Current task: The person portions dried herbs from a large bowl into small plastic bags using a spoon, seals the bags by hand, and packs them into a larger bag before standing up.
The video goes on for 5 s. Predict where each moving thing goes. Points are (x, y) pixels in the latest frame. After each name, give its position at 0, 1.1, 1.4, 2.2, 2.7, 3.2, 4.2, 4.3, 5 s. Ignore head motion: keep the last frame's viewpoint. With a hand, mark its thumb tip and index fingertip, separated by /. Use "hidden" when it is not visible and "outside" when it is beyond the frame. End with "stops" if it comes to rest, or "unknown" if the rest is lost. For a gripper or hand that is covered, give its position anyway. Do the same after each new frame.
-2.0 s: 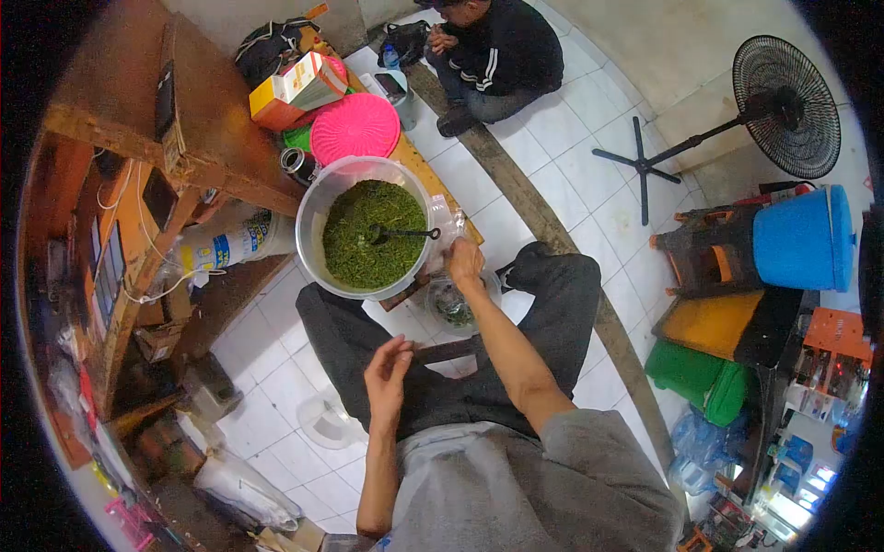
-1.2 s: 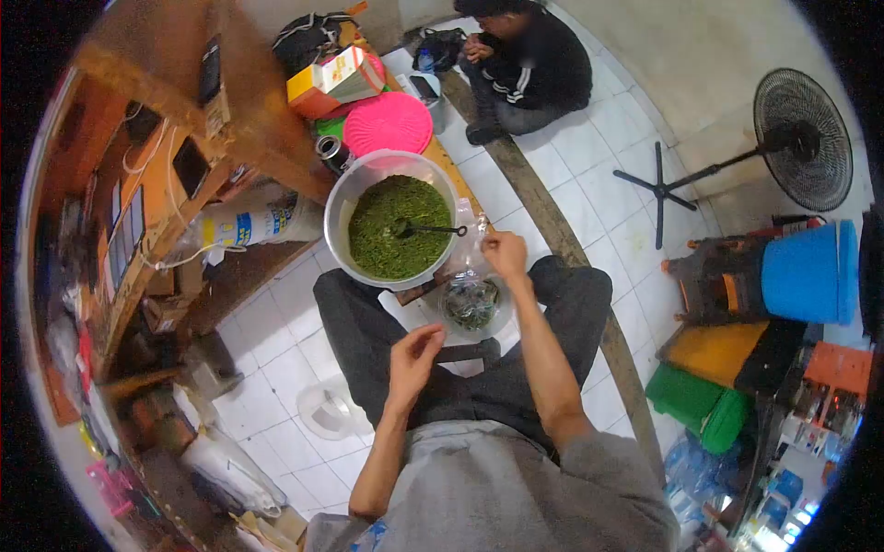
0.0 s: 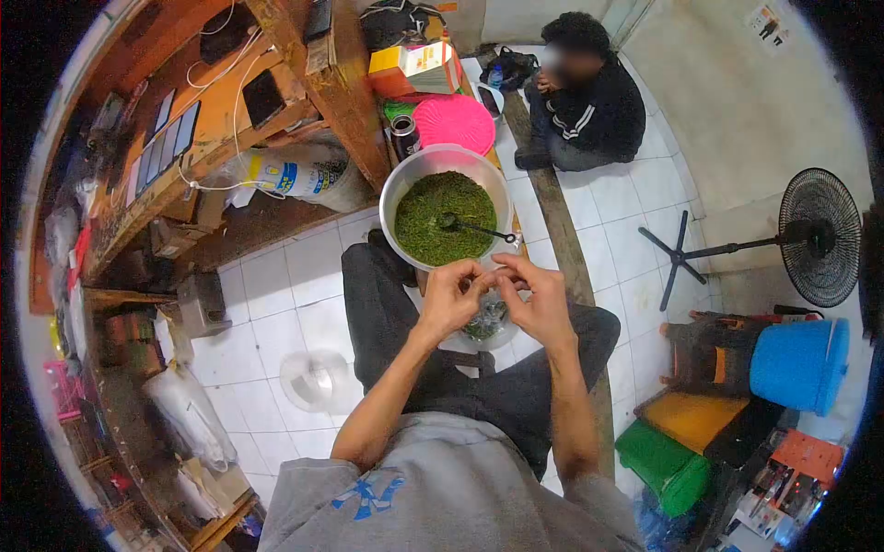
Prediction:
black plastic spoon: (477, 229) (477, 229) (477, 229) (436, 245) (471, 212) (488, 217) (482, 227) stops
small clear zip bag: (490, 275) (475, 261) (451, 290) (363, 281) (408, 219) (441, 204) (456, 219) (461, 220) (470, 234)
left hand: (488, 275)/(485, 283) (464, 265)/(437, 203) (458, 309)/(448, 268) (382, 298)/(356, 262) (420, 229)/(400, 202) (449, 217)/(428, 189) (447, 204)/(450, 200) (450, 205)/(454, 203) (465, 221)/(466, 223)
right hand: (501, 278)/(498, 254) (500, 276)/(495, 251) (468, 276)/(467, 259) (461, 247)/(454, 243) (492, 226)/(488, 218) (503, 235)/(502, 221) (472, 214)/(471, 201) (479, 216)/(479, 200) (473, 227)/(479, 203)

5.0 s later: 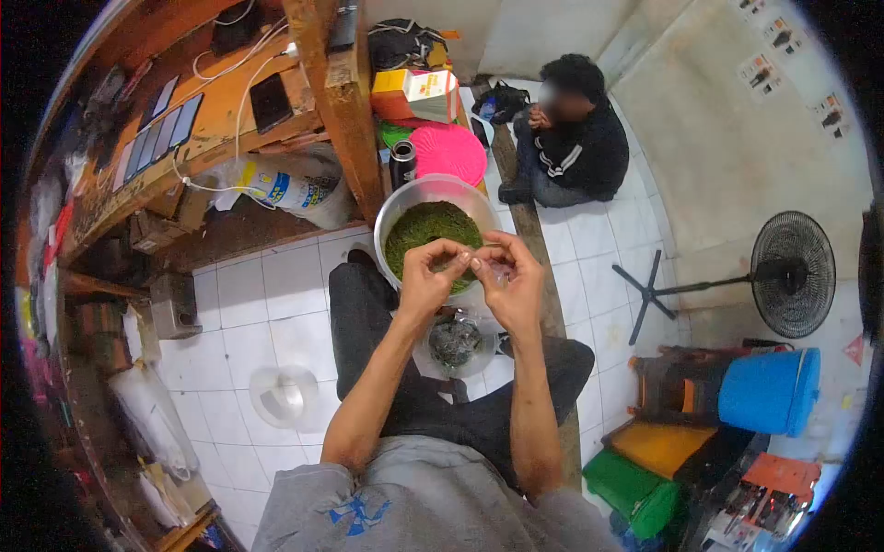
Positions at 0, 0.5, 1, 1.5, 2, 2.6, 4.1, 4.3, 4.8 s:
black plastic spoon: (478, 260) (478, 260) (478, 260) (478, 260) (478, 260) (478, 260) (441, 222) (418, 251) (432, 258)
small clear zip bag: (471, 266) (473, 343) hidden hidden hidden hidden hidden hidden hidden
small clear zip bag: hidden hidden (489, 279) (491, 323) (473, 342) (480, 329) (380, 317) (368, 316) (366, 276)
left hand: (468, 254)/(468, 256) (452, 344)/(451, 327) (429, 350)/(427, 338) (485, 329)/(480, 320) (473, 340)/(470, 344) (476, 330)/(469, 330) (397, 335)/(377, 298) (385, 331)/(363, 294) (384, 287)/(362, 249)
right hand: (475, 261)/(484, 238) (483, 348)/(489, 336) (478, 291)/(485, 294) (506, 324)/(509, 317) (476, 351)/(479, 334) (493, 321)/(495, 305) (457, 239)/(453, 232) (440, 259)/(433, 252) (447, 266)/(442, 265)

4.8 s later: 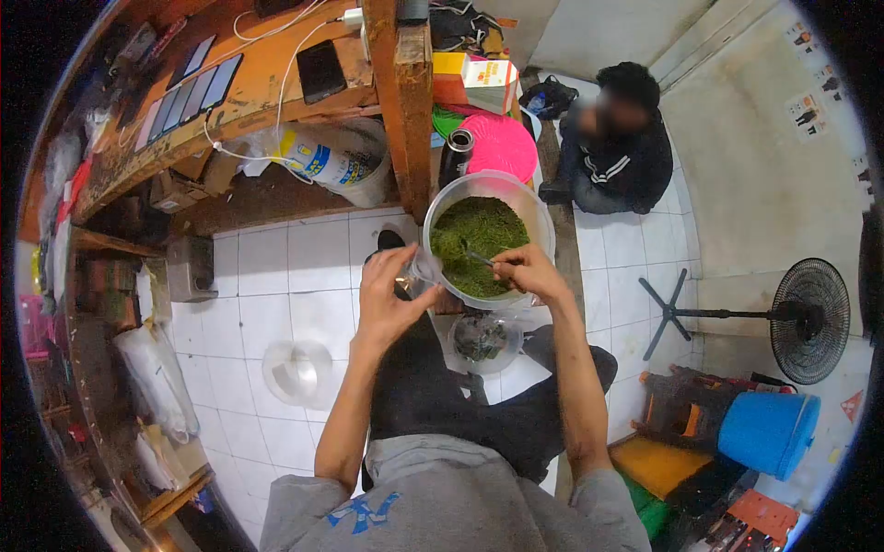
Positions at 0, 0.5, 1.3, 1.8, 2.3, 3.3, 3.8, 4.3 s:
black plastic spoon: (478, 257) (534, 249) (523, 238) (517, 232) stops
small clear zip bag: (417, 276) (493, 231) (506, 231) (518, 261) (524, 284) hidden hidden hidden
small clear zip bag: hidden hidden hidden hidden hidden (531, 285) (529, 299) (542, 329)
left hand: (435, 289)/(417, 247) (503, 246)/(488, 209) (487, 245)/(450, 193) (509, 240)/(511, 238) (523, 276)/(518, 275) (471, 351)/(468, 342) (494, 355)/(492, 345) (531, 326)/(531, 326)
right hand: (497, 270)/(491, 268) (547, 269)/(544, 252) (516, 241)/(515, 232) (537, 259)/(540, 245) (535, 285)/(543, 269) (523, 296)/(526, 298) (543, 301)/(546, 299) (556, 335)/(559, 333)

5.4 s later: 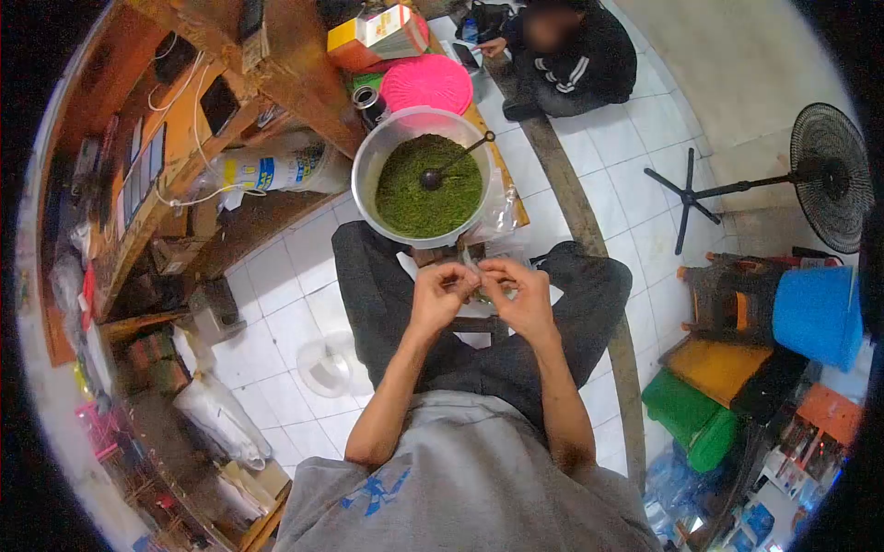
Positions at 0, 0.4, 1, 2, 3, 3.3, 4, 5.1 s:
black plastic spoon: (457, 159) (457, 159) (457, 159) (415, 168) (455, 176) (463, 170) (440, 169) hidden
small clear zip bag: (471, 269) (476, 272) (469, 262) (369, 278) (370, 205) (401, 173) (385, 177) (421, 188)
left hand: (477, 279)/(476, 284) (466, 277)/(461, 279) (450, 264)/(444, 233) (389, 294)/(359, 261) (388, 214)/(361, 187) (416, 183)/(389, 161) (404, 179)/(373, 158) (410, 168)/(416, 165)
right hand: (483, 280)/(481, 264) (495, 266)/(496, 252) (492, 273)/(490, 254) (436, 173)/(423, 168) (462, 190)/(455, 181) (465, 189)/(456, 174) (423, 167)/(418, 152) (440, 171)/(434, 157)

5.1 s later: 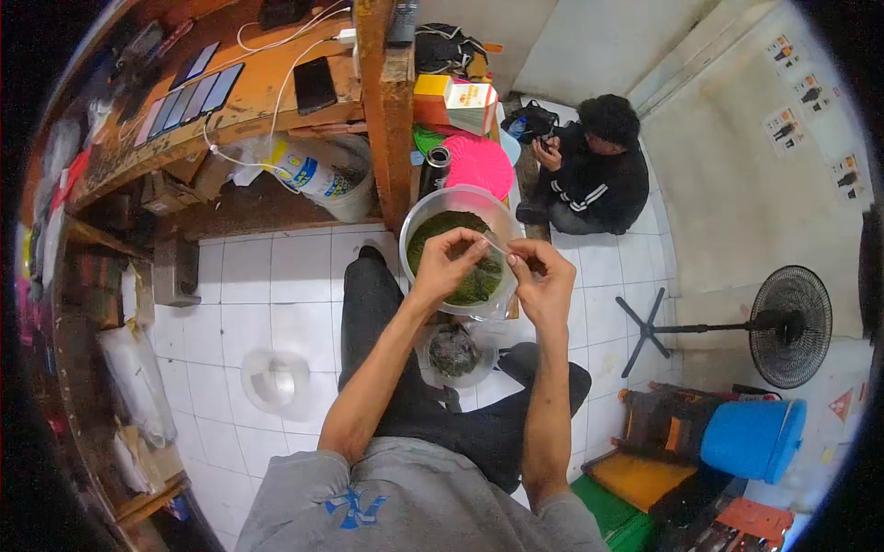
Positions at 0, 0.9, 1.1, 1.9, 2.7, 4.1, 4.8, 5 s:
black plastic spoon: hidden (471, 267) (471, 267) (471, 267) (471, 267) (471, 267) (483, 235) (456, 244)
small clear zip bag: (489, 265) (480, 357) (485, 338) hidden hidden hidden hidden hidden
small clear zip bag: hidden hidden hidden (490, 361) (486, 365) (472, 357) (395, 311) (393, 308)
left hand: (485, 245)/(487, 244) (470, 360)/(469, 350) (468, 347)/(462, 330) (474, 361)/(475, 361) (485, 361)/(483, 363) (480, 372)/(489, 333) (413, 330)/(394, 289) (406, 326)/(387, 284)
right hand: (512, 259)/(513, 246) (484, 372)/(488, 363) (488, 347)/(494, 345) (498, 370)/(492, 371) (494, 359)/(494, 349) (488, 359)/(487, 341) (483, 250)/(483, 251) (466, 259)/(467, 257)

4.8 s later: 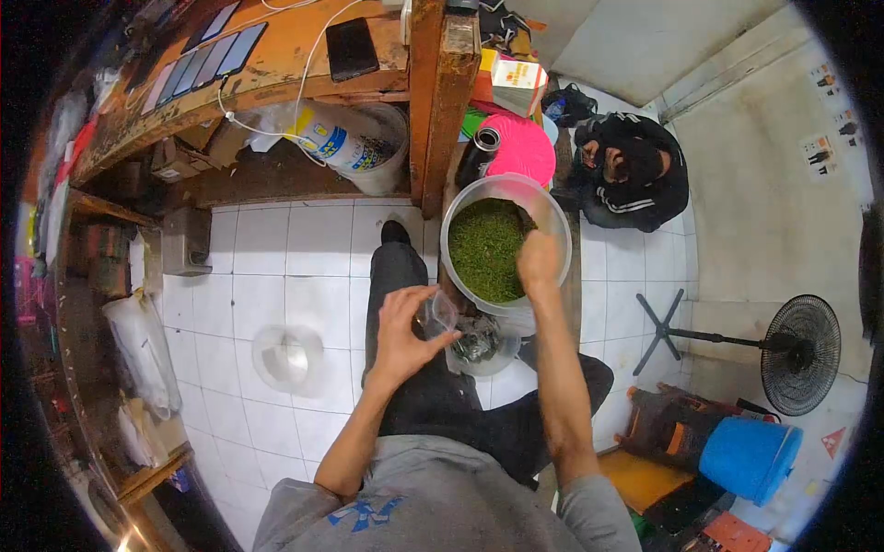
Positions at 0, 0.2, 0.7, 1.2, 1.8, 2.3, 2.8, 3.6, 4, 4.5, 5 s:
black plastic spoon: (526, 228) (497, 234) (477, 249) (504, 270) (538, 263) (555, 264) (514, 260) stops
small clear zip bag: (437, 315) (435, 312) (431, 313) (435, 285) (515, 243) (514, 243) (533, 239) (557, 312) (536, 361) (512, 339) hidden
small clear zip bag: hidden hidden hidden hidden hidden hidden hidden hidden hidden (534, 283) (546, 333)
left hand: (454, 336)/(437, 290) (447, 331)/(430, 284) (448, 333)/(430, 288) (457, 301)/(439, 255) (525, 259)/(510, 223) (520, 258)/(509, 223) (517, 260)/(493, 200) (558, 296)/(552, 296) (529, 353)/(536, 352) (520, 359)/(515, 352) (534, 320)/(533, 316)
right hand: (527, 246)/(527, 247) (509, 254)/(510, 252) (504, 264)/(501, 258) (526, 287)/(516, 281) (553, 299)/(554, 280) (569, 291)/(571, 275) (537, 250)/(538, 241) (569, 309)/(581, 295) (539, 364)/(547, 357) (527, 298)/(535, 295) (557, 341)/(558, 333)

